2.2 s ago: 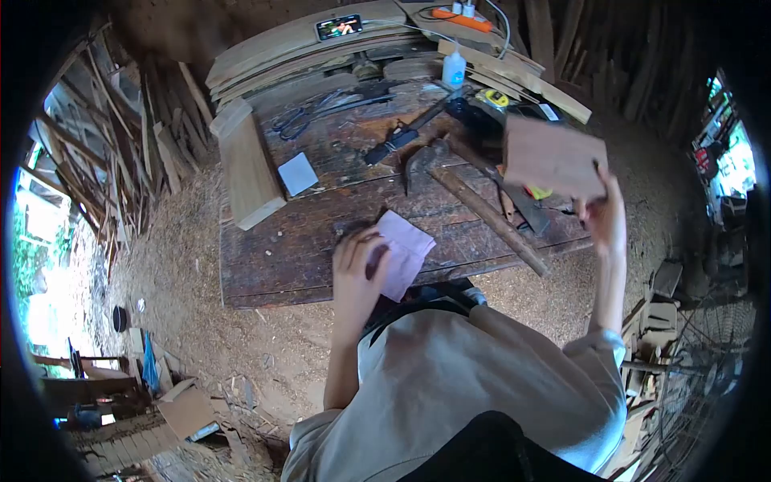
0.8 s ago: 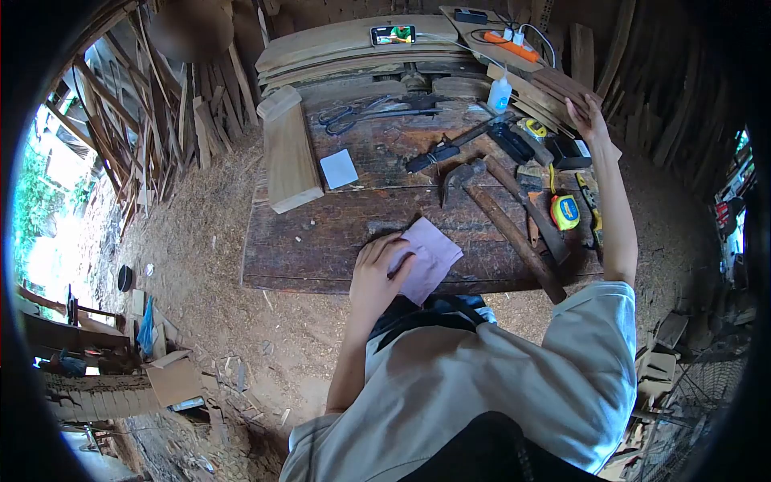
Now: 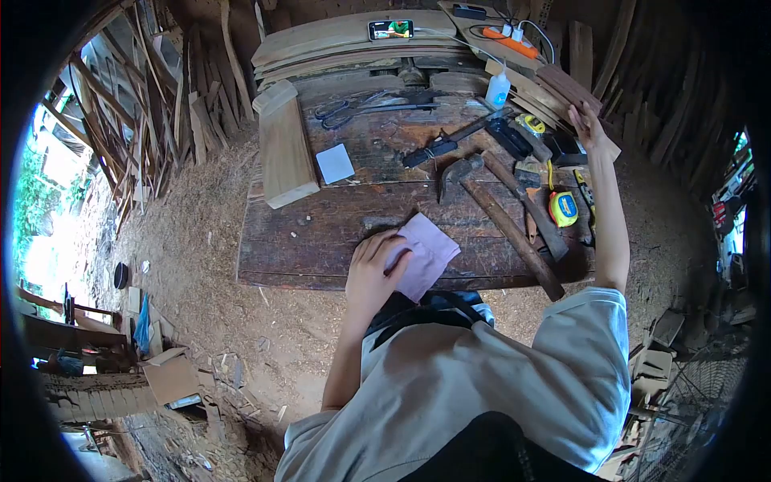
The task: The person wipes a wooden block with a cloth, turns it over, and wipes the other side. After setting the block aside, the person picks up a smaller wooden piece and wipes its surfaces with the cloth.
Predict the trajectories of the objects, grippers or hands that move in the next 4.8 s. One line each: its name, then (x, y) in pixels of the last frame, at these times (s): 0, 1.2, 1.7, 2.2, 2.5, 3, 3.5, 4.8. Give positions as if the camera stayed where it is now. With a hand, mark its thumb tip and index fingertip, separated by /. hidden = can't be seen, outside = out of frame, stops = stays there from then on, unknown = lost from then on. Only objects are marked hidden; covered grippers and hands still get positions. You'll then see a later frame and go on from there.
reddish-brown wooden block: (569, 90) (568, 94) (624, 146) (601, 201) (592, 192) (582, 189) stops
pink cloth: (423, 255) (423, 254) (424, 255) (424, 255) (425, 254) (424, 254) (461, 269) (484, 226)
small pale wooden block: (275, 96) (275, 96) (275, 96) (275, 96) (275, 96) (275, 96) (275, 96) (381, 197)
left hand: (408, 257)/(401, 242) (409, 256)/(402, 242) (410, 255)/(405, 242) (410, 254)/(405, 240) (410, 253)/(404, 240) (404, 255)/(403, 244) (460, 258)/(479, 252) (378, 222)/(361, 179)
right hand: (583, 102)/(579, 103) (591, 112)/(585, 113) (653, 175)/(643, 175) (634, 213)/(622, 220) (627, 199)/(616, 209) (608, 191)/(608, 203) (482, 284)/(502, 203) (485, 238)/(493, 225)

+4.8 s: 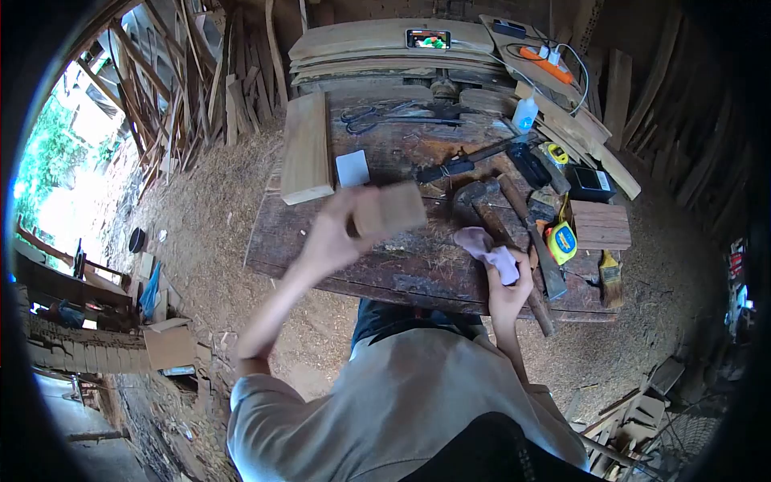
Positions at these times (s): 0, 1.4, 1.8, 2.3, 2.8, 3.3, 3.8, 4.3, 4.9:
pink cloth: (488, 252) (426, 251) (417, 244) (426, 239) (434, 235) (454, 234) (439, 239) (434, 235) (442, 234)
small pale wooden block: (389, 210) (408, 250) (425, 248) (419, 253) stops
left hand: (382, 234)/(370, 190) (416, 273)/(389, 213) (413, 274)/(390, 213) (419, 273)/(392, 211) stops
right hand: (487, 264)/(497, 252) (435, 276)/(425, 245) (405, 270)/(410, 235) (414, 261)/(418, 231) (423, 262)/(425, 232) (441, 258)/(439, 234) (427, 269)/(425, 245) (423, 258)/(424, 237) (427, 262)/(422, 243)

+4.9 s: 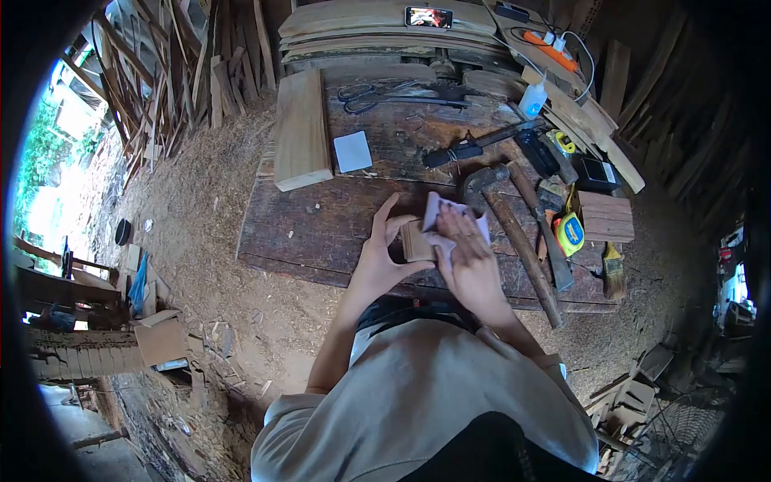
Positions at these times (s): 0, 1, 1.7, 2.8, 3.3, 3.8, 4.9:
pink cloth: (454, 224) (417, 231) (451, 231) (444, 236) (449, 228) (423, 252) (417, 237)
small pale wooden block: (426, 240) (440, 236) (421, 240) (434, 237) (427, 237) hidden (408, 229)
left hand: (432, 268)/(395, 196) (422, 257)/(386, 195) (427, 263)/(391, 195) (422, 261)/(394, 198) (447, 262)/(393, 186) (435, 253)/(424, 216) (435, 255)/(417, 214)
right hand: (438, 254)/(433, 234) (412, 262)/(415, 244) (432, 260)/(433, 236) (422, 268)/(414, 242) (445, 262)/(439, 231) (420, 263)/(423, 217) (415, 249)/(418, 204)

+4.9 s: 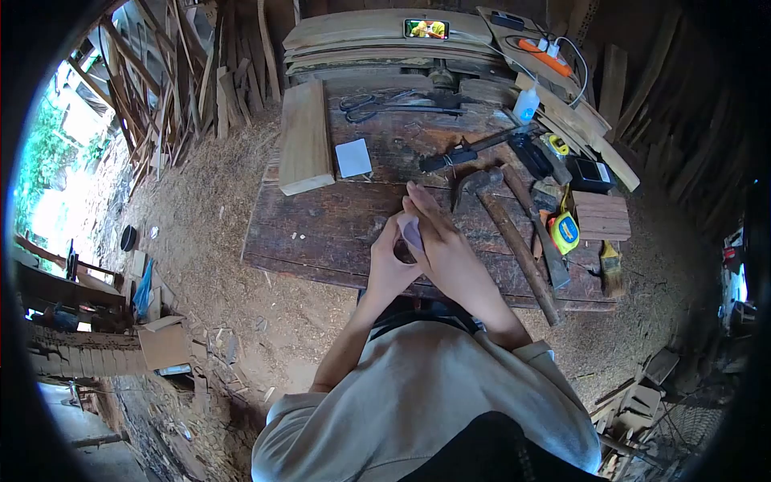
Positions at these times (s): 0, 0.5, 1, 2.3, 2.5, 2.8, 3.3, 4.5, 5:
pink cloth: (412, 234) (409, 230) (403, 231) (413, 228) (409, 220) (412, 228) (411, 228) (449, 204) (457, 226)
small pale wooden block: (405, 228) hidden hidden hidden hidden (399, 220) (402, 221) (419, 226) (430, 242)
left hand: (431, 253)/(412, 214) (428, 248)/(407, 210) (426, 248)/(406, 212) (429, 247)/(412, 217) (427, 249)/(412, 217) (424, 245)/(401, 207) (424, 243)/(401, 207) (430, 247)/(400, 196) (441, 264)/(412, 200)
right hand: (410, 245)/(412, 202) (409, 242)/(408, 201) (407, 240)/(406, 199) (427, 270)/(413, 232) (417, 244)/(407, 210) (420, 257)/(414, 219) (422, 249)/(416, 208) (453, 209)/(449, 190) (454, 256)/(451, 221)

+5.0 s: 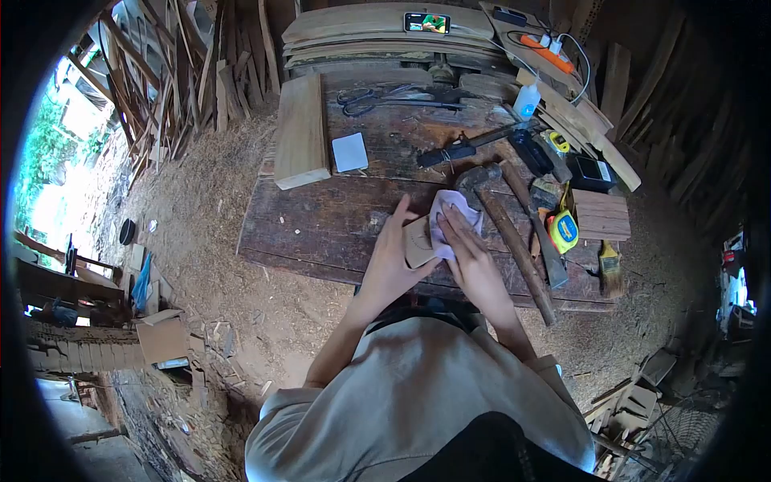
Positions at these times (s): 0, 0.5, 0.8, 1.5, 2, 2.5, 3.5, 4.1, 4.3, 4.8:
pink cloth: (453, 223) (424, 232) (445, 224) (422, 238) (421, 236) (423, 240) (425, 245) (450, 225) (420, 239) (420, 241)
small pale wooden block: (425, 239) (437, 232) (419, 235) (437, 225) (438, 224) (438, 225) (432, 227) (425, 236) (438, 226) (438, 226)
left hand: (436, 261)/(408, 196) (420, 257)/(382, 197) (423, 257)/(387, 196) (423, 260)/(377, 199) (421, 257)/(376, 197) (420, 257)/(376, 199) (426, 261)/(377, 197) stops
right hand: (450, 254)/(447, 218) (410, 267)/(401, 232) (428, 258)/(425, 224) (404, 271)/(398, 241) (402, 268)/(398, 239) (402, 271)/(398, 241) (422, 267)/(410, 235) (442, 251)/(431, 215) (413, 265)/(399, 232) (412, 266)/(398, 236)

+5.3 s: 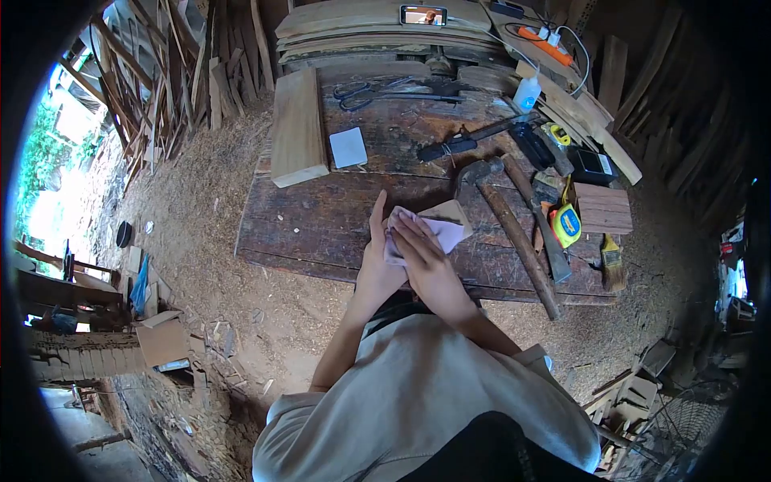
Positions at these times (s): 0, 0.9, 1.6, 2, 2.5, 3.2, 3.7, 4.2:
pink cloth: (420, 236) (432, 230) (447, 219) (421, 237) (479, 215) (445, 231) (443, 224) (433, 217)
small pale wooden block: (441, 221) (432, 220) (421, 232) (438, 220) (438, 224) (428, 229) (423, 220) (418, 210)
left hand: (427, 256)/(378, 195) (432, 257)/(376, 193) (431, 257)/(376, 193) (423, 254)/(372, 194) (451, 252)/(401, 181) (451, 254)/(432, 205) (451, 245)/(431, 199) (445, 236)/(420, 193)
right hand: (412, 263)/(400, 231) (421, 254)/(408, 223) (436, 251)/(427, 215) (409, 264)/(397, 232) (477, 229)/(476, 198) (455, 270)/(441, 231) (450, 266)/(441, 222) (443, 256)/(431, 216)

